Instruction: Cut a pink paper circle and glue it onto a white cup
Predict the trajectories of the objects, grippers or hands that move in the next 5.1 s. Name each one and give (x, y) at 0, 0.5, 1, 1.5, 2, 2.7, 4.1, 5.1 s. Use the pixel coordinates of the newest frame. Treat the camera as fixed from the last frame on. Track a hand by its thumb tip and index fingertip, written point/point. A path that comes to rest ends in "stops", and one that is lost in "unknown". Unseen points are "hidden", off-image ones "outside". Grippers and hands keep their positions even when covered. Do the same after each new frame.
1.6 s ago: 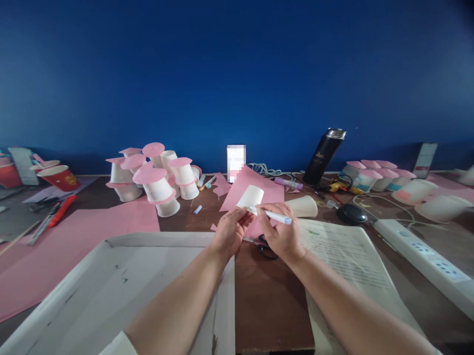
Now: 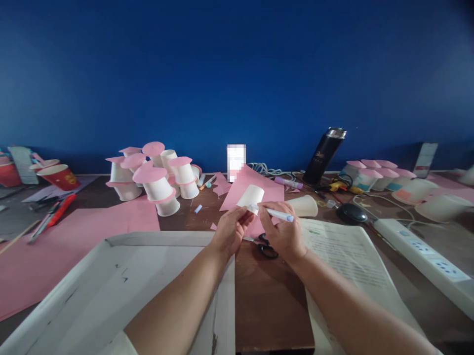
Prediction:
white paper cup: (251, 198) (251, 198) (252, 198) (252, 199) (252, 199) (251, 198) (252, 193) (242, 193)
left hand: (247, 207)/(247, 206) (247, 207)/(248, 206) (248, 207)/(248, 206) (249, 207)/(250, 207) (249, 207)/(250, 207) (249, 206)/(249, 207) (251, 207)/(250, 206) (237, 204)/(238, 203)
right hand: (262, 209)/(258, 208) (262, 209)/(258, 208) (261, 209)/(258, 208) (261, 209)/(258, 208) (260, 210)/(257, 209) (262, 209)/(258, 209) (262, 204)/(264, 204) (266, 210)/(261, 199)

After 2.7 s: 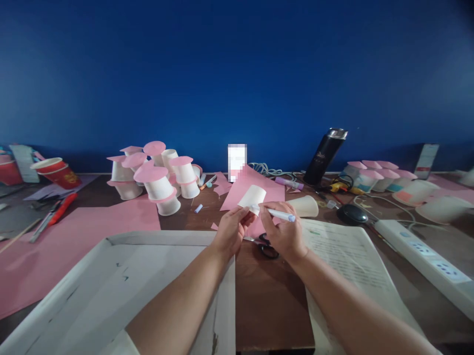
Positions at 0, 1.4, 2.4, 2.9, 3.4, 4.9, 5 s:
white paper cup: (253, 198) (253, 193) (243, 193) stops
left hand: (250, 206)/(250, 207) (252, 207)/(251, 206) (238, 204)/(239, 203) (241, 204)/(242, 203) stops
right hand: (263, 209)/(259, 209) (263, 205)/(265, 204) (267, 210)/(262, 199) (265, 212)/(258, 203) stops

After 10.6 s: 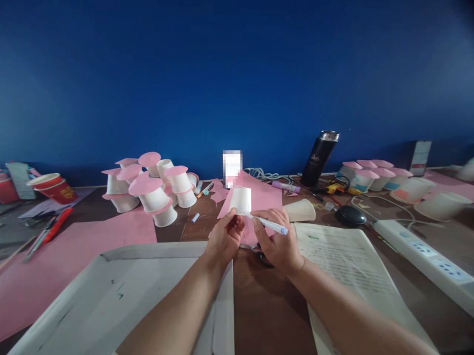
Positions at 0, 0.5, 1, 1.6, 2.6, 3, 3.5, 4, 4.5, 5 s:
white and lavender pen: (269, 224) (270, 223) (269, 223) (273, 222) (271, 222) (271, 223) (271, 223) (280, 219) (274, 220) (276, 220)
right hand: (256, 221)/(251, 217) (256, 221)/(252, 217) (256, 220)/(251, 217) (260, 219)/(256, 215) (258, 221)/(253, 218) (258, 221)/(253, 217) (257, 220)/(253, 217) (264, 217)/(260, 213) stops

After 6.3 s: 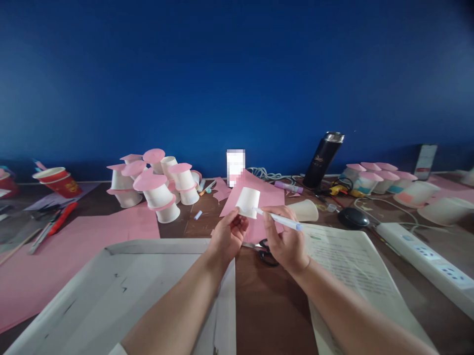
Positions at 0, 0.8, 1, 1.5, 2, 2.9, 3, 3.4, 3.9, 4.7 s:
white paper cup: (248, 202) (249, 203) (249, 203) (248, 203) (249, 203) (248, 203) (248, 203) (247, 202) (246, 201) (235, 197)
white and lavender pen: (281, 220) (279, 219) (279, 219) (278, 220) (279, 219) (282, 220) (281, 220) (278, 222) (275, 222) (269, 226)
right hand: (267, 217)/(263, 212) (265, 217)/(261, 211) (264, 216)/(260, 211) (263, 218)/(259, 214) (264, 217)/(260, 212) (268, 216)/(264, 210) (267, 217)/(264, 210) (263, 219)/(259, 215) (260, 219)/(256, 216) (258, 224)/(253, 219)

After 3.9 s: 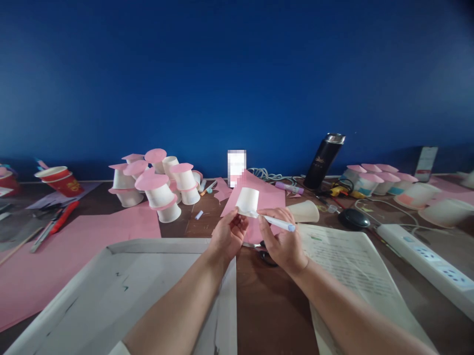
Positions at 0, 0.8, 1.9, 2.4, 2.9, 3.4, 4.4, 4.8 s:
white paper cup: (247, 201) (236, 197) (243, 197) (245, 199) (246, 199) stops
white and lavender pen: (276, 222) (270, 225) (264, 222) (264, 224) (265, 225) (267, 223) (268, 223) (270, 220)
left hand: (237, 210)/(237, 209) (232, 210)/(232, 206) (239, 211)/(240, 208) (244, 211)/(242, 211) (247, 210)/(246, 210) (248, 210)/(248, 210) (249, 212)/(249, 213) (250, 212)/(249, 215)

